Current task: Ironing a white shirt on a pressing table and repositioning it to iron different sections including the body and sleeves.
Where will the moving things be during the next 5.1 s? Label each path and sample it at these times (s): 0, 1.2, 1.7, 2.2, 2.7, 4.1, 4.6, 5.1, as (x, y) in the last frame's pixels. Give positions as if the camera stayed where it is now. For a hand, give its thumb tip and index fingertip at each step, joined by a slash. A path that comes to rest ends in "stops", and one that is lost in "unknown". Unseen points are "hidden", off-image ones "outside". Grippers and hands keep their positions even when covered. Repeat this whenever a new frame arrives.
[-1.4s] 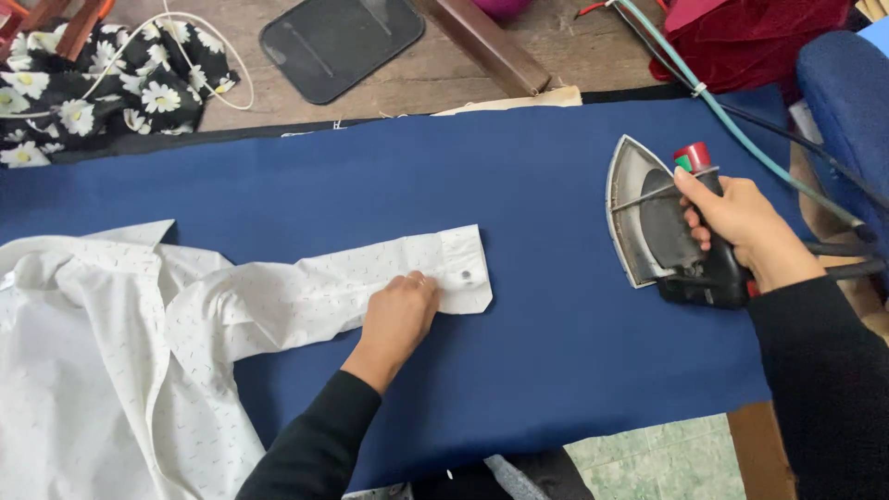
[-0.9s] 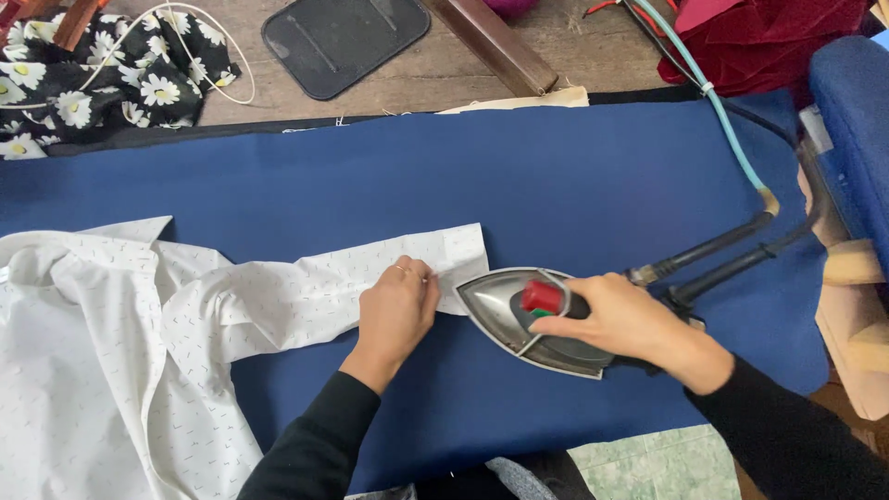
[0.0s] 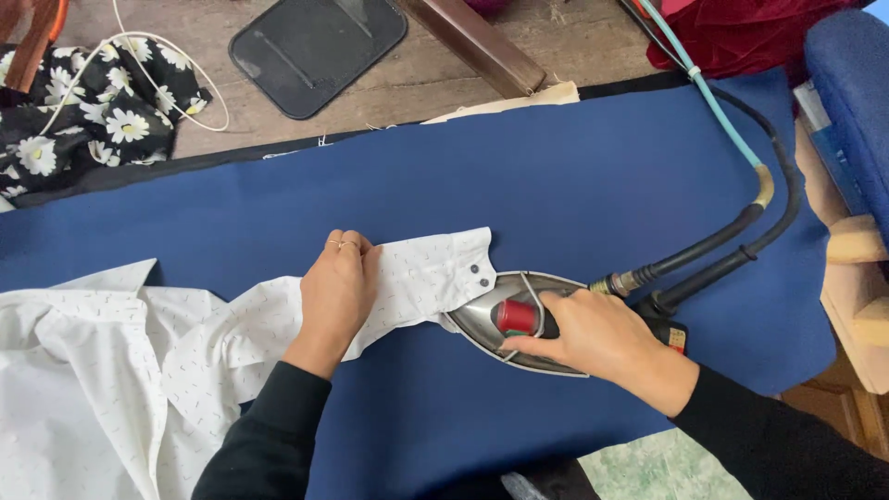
steam iron with black handle: (550, 322) (535, 221) (534, 207) (534, 219) (546, 293) (534, 219) (546, 294) (576, 308)
left hand: (374, 252)/(364, 259) (417, 200)/(411, 201) (374, 254)/(356, 224) (364, 245)/(362, 225) (371, 334)/(372, 323) (367, 242)/(367, 230) (369, 287)/(372, 269) (327, 340)/(332, 323)
right hand: (506, 343)/(543, 304) (482, 219)/(526, 206) (482, 208)/(522, 193) (484, 226)/(523, 216) (494, 332)/(536, 306) (493, 211)/(534, 209) (491, 331)/(530, 307) (534, 346)/(565, 309)

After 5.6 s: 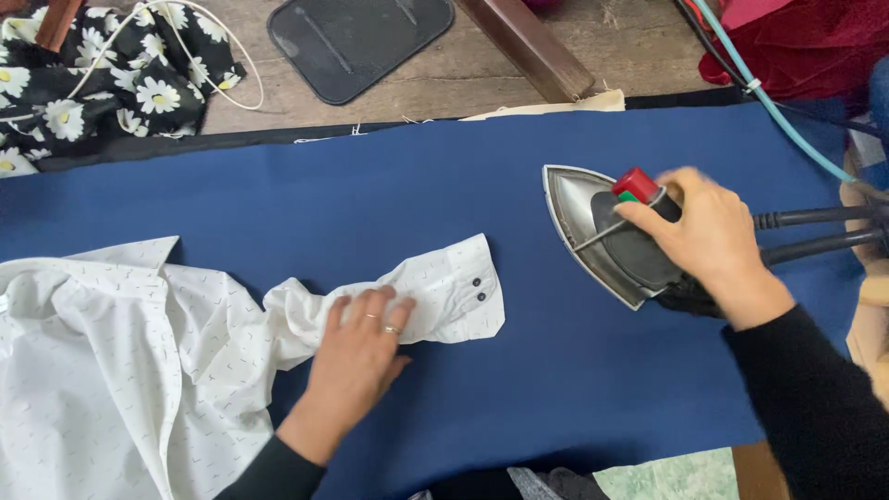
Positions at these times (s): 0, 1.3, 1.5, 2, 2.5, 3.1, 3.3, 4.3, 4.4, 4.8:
left hand: (397, 356)/(404, 300) (367, 343)/(338, 298) (341, 333)/(352, 317) (380, 299)/(363, 280) (443, 296)/(437, 318) (423, 279)/(422, 283) (422, 296)/(423, 284) (448, 287)/(422, 289) (446, 296)/(427, 294) (449, 289)/(435, 267)
right hand: (619, 213)/(664, 187) (482, 332)/(481, 329) (489, 323)/(492, 326) (472, 328)/(465, 304) (481, 329)/(469, 310) (468, 357)/(479, 361) (463, 365)/(475, 364) (478, 319)/(470, 287) (471, 322)/(463, 282) (482, 334)/(463, 277)

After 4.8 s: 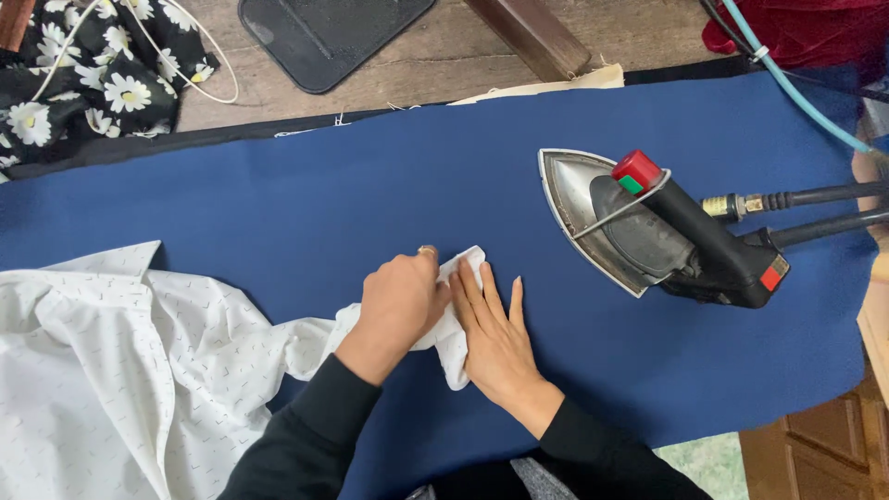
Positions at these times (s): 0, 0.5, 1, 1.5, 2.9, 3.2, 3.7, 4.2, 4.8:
steam iron with black handle: (651, 231) (651, 231) (608, 280) (550, 298) (555, 319) (559, 325) (567, 254) (603, 146) (605, 154)
white patterned shirt: (172, 364) (170, 363) (172, 368) (173, 368) (177, 377) (178, 375) (168, 372) (163, 370) (150, 405)
left hand: (441, 290)/(426, 267) (418, 273)/(419, 272) (419, 263)/(415, 266) (424, 251)/(421, 256) (412, 326)/(423, 282) (420, 330)/(429, 291) (403, 303)/(406, 268) (396, 298)/(393, 309) (345, 339)/(350, 342)
right hand: (477, 335)/(454, 277) (661, 192)/(676, 204) (584, 277)/(611, 287) (502, 306)/(540, 293) (513, 367)/(546, 337) (518, 382)/(547, 339) (517, 261)/(560, 241) (568, 122)/(592, 86) (477, 300)/(488, 322)

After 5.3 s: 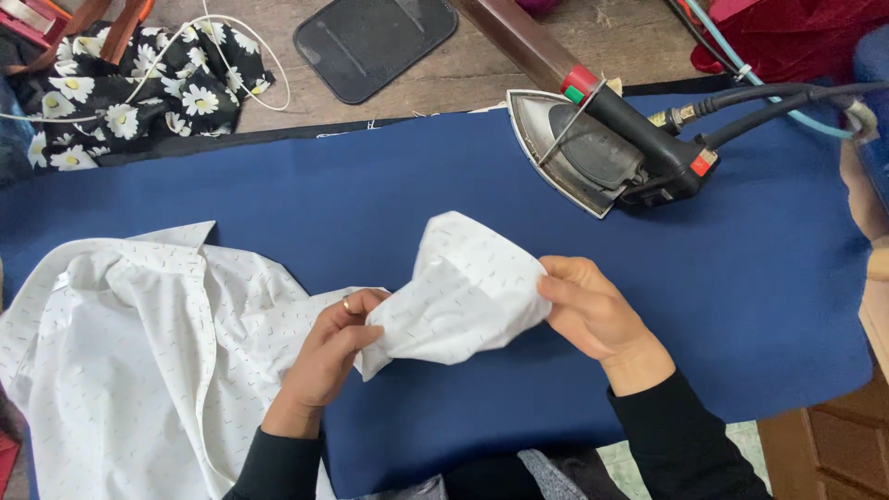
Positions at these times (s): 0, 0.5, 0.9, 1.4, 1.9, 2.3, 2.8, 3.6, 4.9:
steam iron with black handle: (601, 151) (601, 151) (601, 151) (601, 151) (601, 151) (601, 151) (593, 146) (550, 236) (533, 214)
white patterned shirt: (206, 347) (217, 358) (214, 348) (219, 330) (217, 324) (215, 314) (211, 308) (208, 328) (206, 334)
left hand: (378, 325)/(385, 323) (463, 297)/(472, 303) (490, 333)/(467, 300) (486, 294)/(485, 305) (443, 275)/(421, 302) (457, 246)/(431, 262) (453, 249)/(435, 273) (422, 253)/(410, 258) (393, 239)/(394, 258)
right hand: (533, 278)/(530, 295) (560, 356)/(553, 364) (556, 345)/(568, 369) (573, 342)/(554, 350) (529, 335)/(524, 343) (612, 188)/(620, 165) (569, 101)/(583, 125) (505, 254)/(541, 236) (484, 227)/(527, 209)

